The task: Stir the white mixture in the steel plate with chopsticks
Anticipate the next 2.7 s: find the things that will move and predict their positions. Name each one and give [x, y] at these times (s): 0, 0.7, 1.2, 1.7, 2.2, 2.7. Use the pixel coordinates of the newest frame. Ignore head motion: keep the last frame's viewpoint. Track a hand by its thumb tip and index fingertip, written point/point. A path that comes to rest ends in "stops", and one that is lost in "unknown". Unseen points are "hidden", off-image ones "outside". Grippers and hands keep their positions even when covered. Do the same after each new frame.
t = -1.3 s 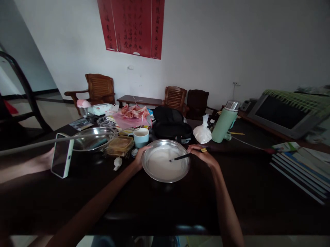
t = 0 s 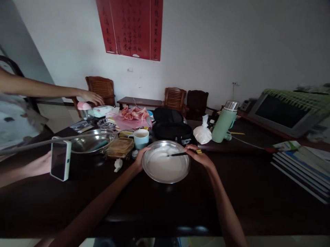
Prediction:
black chopsticks with gold bands: [185, 154] [182, 160] [179, 159] [181, 157] [184, 155] [185, 152]

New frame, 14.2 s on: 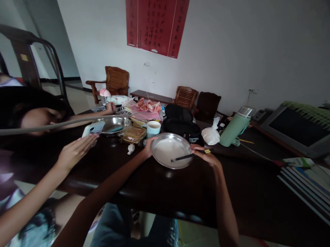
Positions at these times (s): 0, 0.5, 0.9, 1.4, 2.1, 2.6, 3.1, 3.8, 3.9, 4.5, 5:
black chopsticks with gold bands: [191, 156] [193, 157] [195, 149] [188, 150] [193, 149] [186, 152] [185, 153] [188, 150] [194, 149] [195, 151] [194, 154]
right hand: [190, 150]/[192, 154] [192, 151]/[193, 155] [194, 146]/[194, 149] [187, 147]/[187, 150] [191, 146]/[191, 149] [185, 149]/[186, 152] [185, 151]/[187, 153] [188, 147]/[188, 145] [193, 146]/[194, 149] [193, 149]/[192, 151] [196, 147]/[191, 155]

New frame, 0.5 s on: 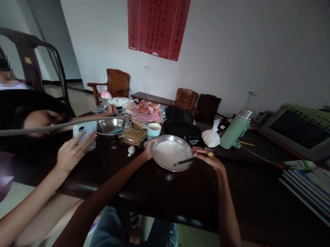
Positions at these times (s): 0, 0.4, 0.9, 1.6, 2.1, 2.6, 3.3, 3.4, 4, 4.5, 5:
black chopsticks with gold bands: [194, 159] [196, 151] [188, 152] [193, 151] [186, 154] [186, 155] [189, 152] [195, 152] [196, 153] [194, 156] [187, 151]
right hand: [193, 153]/[194, 157] [195, 148]/[195, 151] [188, 149]/[188, 152] [192, 148]/[192, 151] [186, 151]/[186, 154] [186, 153]/[187, 155] [189, 149]/[188, 147] [193, 148]/[195, 151] [193, 151]/[193, 153] [197, 149]/[191, 157] [186, 147]/[184, 152]

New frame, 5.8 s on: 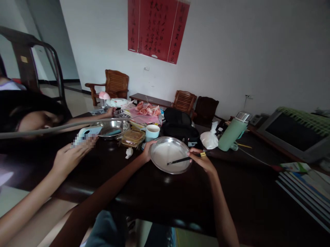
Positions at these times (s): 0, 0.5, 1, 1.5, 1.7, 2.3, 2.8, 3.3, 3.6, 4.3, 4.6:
black chopsticks with gold bands: [187, 158] [183, 158] [186, 154] [185, 156] [190, 151] [193, 158] [192, 159] [192, 157] [191, 151] [189, 158] [193, 151]
right hand: [186, 152]/[189, 159] [183, 152]/[188, 158] [186, 148]/[187, 153] [184, 151]/[189, 156] [188, 149]/[193, 153] [191, 154]/[197, 157] [192, 152]/[198, 157] [192, 150]/[199, 156] [192, 147]/[197, 153] [190, 151]/[195, 157] [193, 146]/[197, 152]

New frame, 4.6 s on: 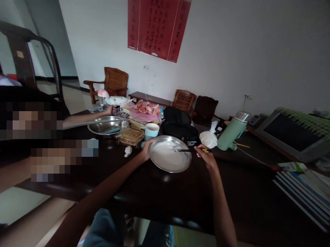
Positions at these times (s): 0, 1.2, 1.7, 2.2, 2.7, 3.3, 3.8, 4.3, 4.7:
black chopsticks with gold bands: [192, 150] [185, 156] [182, 157] [182, 155] [185, 154] [192, 159] [183, 158] [182, 158] [183, 161]
right hand: [192, 145]/[196, 151] [187, 150]/[191, 155] [185, 150]/[189, 155] [184, 152]/[189, 157] [185, 152]/[188, 157] [189, 156]/[193, 161] [185, 155]/[187, 159] [182, 158]/[182, 159] [185, 159]/[184, 162]

